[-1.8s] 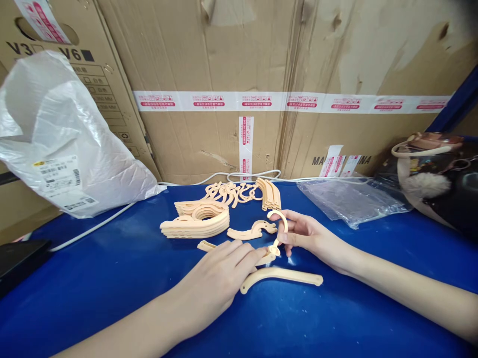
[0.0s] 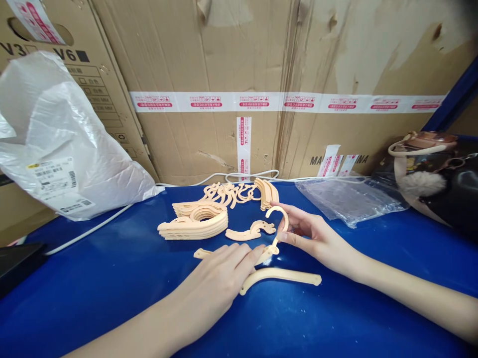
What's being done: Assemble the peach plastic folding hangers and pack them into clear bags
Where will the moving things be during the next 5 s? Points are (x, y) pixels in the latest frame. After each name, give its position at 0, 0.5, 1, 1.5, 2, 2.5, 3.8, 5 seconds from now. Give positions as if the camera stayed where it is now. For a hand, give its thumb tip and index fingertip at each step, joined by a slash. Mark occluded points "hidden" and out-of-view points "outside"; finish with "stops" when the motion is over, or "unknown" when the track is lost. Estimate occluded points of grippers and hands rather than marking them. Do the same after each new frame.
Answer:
peach plastic hanger hook: (285, 216) (286, 217) (285, 218) (278, 226) (259, 210) (255, 213) (259, 218) (274, 236)
peach plastic hanger arm: (235, 258) (234, 258) (234, 259) (250, 266) (240, 271) (235, 274) (238, 277) (215, 273)
peach plastic hanger arm: (281, 273) (281, 273) (281, 273) (281, 273) (274, 260) (276, 254) (273, 261) (285, 256)
left hand: (237, 268)/(269, 251) (237, 268)/(266, 250) (233, 267)/(265, 249) (261, 259)/(262, 271) (264, 245)/(254, 252) (259, 238)/(262, 246) (260, 246)/(266, 255) (263, 276)/(259, 280)
right hand: (276, 234)/(268, 204) (278, 233)/(271, 199) (277, 235)/(269, 201) (269, 253)/(262, 229) (282, 256)/(271, 263) (276, 261)/(273, 258) (275, 265)/(277, 274) (272, 277)/(286, 258)

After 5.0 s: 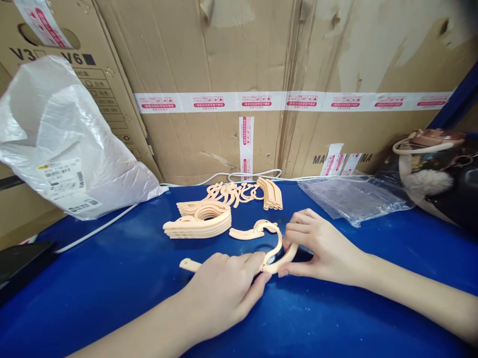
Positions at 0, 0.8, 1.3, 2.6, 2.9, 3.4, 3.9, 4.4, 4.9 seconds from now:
peach plastic hanger hook: (279, 235) (275, 232) (275, 229) (285, 224) (283, 214) (287, 227) (286, 227) (286, 226) (285, 230)
peach plastic hanger arm: (220, 271) (224, 269) (283, 282) (296, 254) (285, 254) (286, 257) stops
peach plastic hanger arm: (290, 254) (280, 230) (283, 224) (288, 218) (291, 209) (296, 216) (294, 215) (294, 214) (292, 220)
small peach hanger clip: (253, 232) (253, 232) (253, 232) (254, 238) (257, 230) (257, 241) (261, 255) stops
left hand: (268, 274)/(264, 278) (267, 274)/(265, 269) (278, 288)/(271, 287) (246, 252)/(258, 243) (233, 242)/(257, 228) (256, 250)/(259, 247) (258, 259)/(261, 271) (266, 266)/(257, 265) (257, 259)/(256, 253)
right hand: (277, 274)/(291, 256) (284, 261)/(273, 256) (294, 239)/(292, 244) (288, 266)/(292, 256) (283, 260)/(290, 264) (283, 264)/(280, 255) (285, 265)/(268, 252) (287, 268)/(270, 257) (284, 266)/(269, 261)

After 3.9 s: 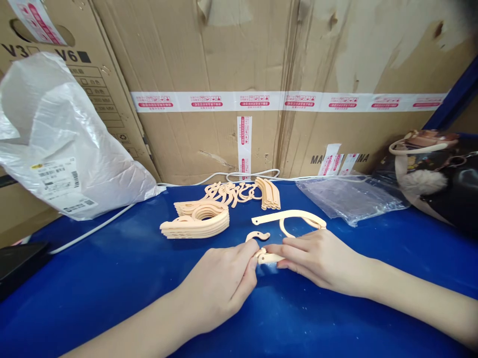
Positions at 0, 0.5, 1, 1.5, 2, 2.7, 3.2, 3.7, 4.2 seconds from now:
small peach hanger clip: (258, 255) (258, 258) (259, 258) (255, 261) (253, 265) (252, 267) (252, 268) (252, 268) hidden
left hand: (255, 259)/(258, 271) (263, 265)/(254, 264) (254, 258)/(253, 252) (262, 263)/(246, 269) (261, 265)/(245, 269) (260, 266)/(243, 273) (261, 266)/(244, 272) (259, 264)/(242, 274) (266, 268)/(253, 272)
right hand: (281, 264)/(266, 251) (283, 267)/(267, 257) (281, 265)/(266, 260) (281, 268)/(264, 259) (281, 271)/(264, 260) (280, 271)/(261, 260) (281, 271)/(261, 260) (281, 271)/(260, 260) (283, 271)/(268, 251)

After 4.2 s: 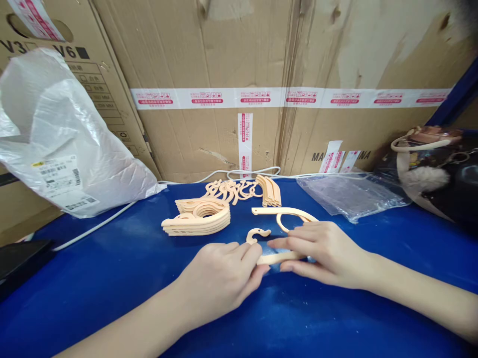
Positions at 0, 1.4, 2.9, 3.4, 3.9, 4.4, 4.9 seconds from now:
peach plastic hanger hook: (279, 221) (274, 211) (274, 213) (269, 235) (276, 262) (281, 264) (284, 260)
peach plastic hanger arm: (285, 257) (284, 261) (281, 267) (287, 270) (292, 300) (285, 303) (284, 298)
peach plastic hanger arm: (287, 211) (283, 208) (283, 207) (274, 226) (289, 261) (301, 274) (300, 270)
small peach hanger clip: hidden (270, 242) (269, 262) hidden hidden hidden (269, 256)
small peach hanger clip: (253, 233) (253, 233) (253, 233) (253, 233) (253, 233) (260, 224) (303, 216)
left hand: (267, 264)/(254, 268) (244, 254)/(263, 261) (263, 273)/(264, 276) (264, 276)/(274, 274) (270, 300)/(276, 307) (252, 263)/(267, 279) (290, 311)/(285, 282)
right hand: (283, 267)/(268, 248) (289, 220)/(285, 224) (288, 220)/(280, 219) (286, 235)/(270, 235) (283, 232)/(275, 242) (278, 219)/(276, 222) (294, 202)/(287, 204)

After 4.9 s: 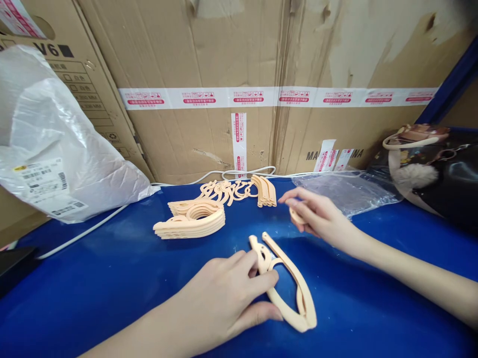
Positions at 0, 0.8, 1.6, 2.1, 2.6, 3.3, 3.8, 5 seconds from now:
peach plastic hanger hook: (278, 262) (263, 244) (254, 240) (253, 237) (252, 236) (250, 234) hidden hidden
peach plastic hanger arm: (278, 300) (252, 232) (245, 226) (239, 228) (246, 224) (246, 222) (250, 221) (251, 222)
peach plastic hanger arm: (294, 271) (260, 261) (256, 256) (261, 253) (257, 255) (257, 242) stops
small peach hanger clip: (263, 258) (265, 233) (256, 228) (255, 228) (256, 228) (254, 222) (256, 223) (256, 226)
small peach hanger clip: (296, 216) (286, 230) (286, 226) (287, 220) (283, 220) (286, 212) (284, 225) (282, 229)
left hand: (283, 313)/(279, 284) (271, 281)/(263, 248) (268, 276)/(253, 240) (258, 275)/(271, 277) (259, 267)/(267, 247) (253, 247)/(253, 255) (256, 250)/(261, 245) (256, 251)/(263, 253)
right hand: (287, 202)/(281, 204) (277, 232)/(286, 240) (277, 232)/(271, 234) (278, 221)/(274, 216) (278, 219)/(272, 218) (284, 213)/(280, 216) (276, 229)/(289, 242) (280, 233)/(291, 241)

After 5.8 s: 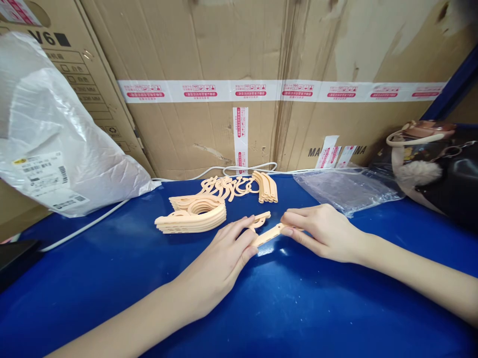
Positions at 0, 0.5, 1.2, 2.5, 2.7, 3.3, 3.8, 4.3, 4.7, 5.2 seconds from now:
peach plastic hanger hook: hidden hidden (253, 237) (257, 230) (260, 231) (266, 239) (259, 255) (254, 231) (253, 231) (243, 226)
peach plastic hanger arm: (256, 219) (256, 220) (250, 217) (242, 214) (242, 215) (253, 265) (269, 279) (266, 259) (265, 259) (258, 251)
peach plastic hanger arm: (261, 240) (261, 240) (272, 267) (273, 285) (276, 277) (283, 257) (277, 241) (270, 216) (269, 216) (261, 208)
small peach hanger clip: (259, 223) (259, 225) (255, 220) (248, 215) (248, 216) (253, 229) (249, 266) (247, 249) (246, 249) (236, 240)
small peach hanger clip: (286, 227) (285, 229) (288, 239) (289, 273) (283, 260) (271, 233) (253, 245) (247, 228) (247, 228) hidden
left hand: (258, 246)/(263, 252) (258, 247)/(262, 254) (262, 256)/(264, 241) (249, 240)/(254, 226) (243, 238)/(255, 229) (245, 251)/(267, 243) (265, 288)/(267, 237) (264, 269)/(256, 216) (266, 271)/(255, 217) (248, 251)/(251, 207)
right hand: (283, 230)/(293, 238) (283, 233)/(291, 239) (295, 262)/(294, 270) (309, 299)/(285, 296) unknown

